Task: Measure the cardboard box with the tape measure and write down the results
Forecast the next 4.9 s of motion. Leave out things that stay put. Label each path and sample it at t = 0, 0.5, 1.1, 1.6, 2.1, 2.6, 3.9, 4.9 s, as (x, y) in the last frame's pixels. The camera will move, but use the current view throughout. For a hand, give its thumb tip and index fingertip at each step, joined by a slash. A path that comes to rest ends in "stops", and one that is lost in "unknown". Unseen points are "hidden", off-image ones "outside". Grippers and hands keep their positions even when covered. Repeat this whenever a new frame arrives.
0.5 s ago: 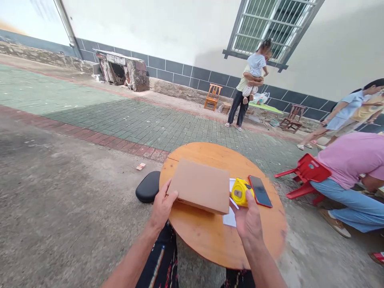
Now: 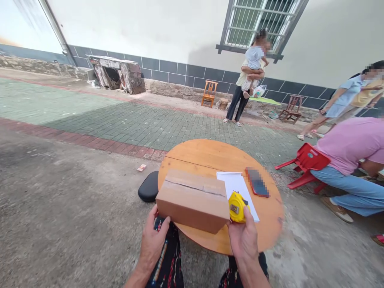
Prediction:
brown cardboard box: (194, 201) (193, 190) stops
yellow tape measure: (238, 207) (233, 197) (244, 267) (259, 278) (258, 200) (246, 179) (247, 182) (201, 262)
left hand: (167, 216)/(160, 204) (171, 204)/(163, 194) (216, 256)/(214, 253) (198, 241)/(190, 248) (168, 173)/(163, 182) (169, 167)/(165, 171) (172, 168)/(166, 171) (200, 162)/(196, 166)
right hand: (244, 205)/(242, 197) (239, 195)/(236, 189) (257, 280)/(237, 253) outside/(245, 259) (254, 202)/(254, 193) (241, 177)/(243, 175) unknown

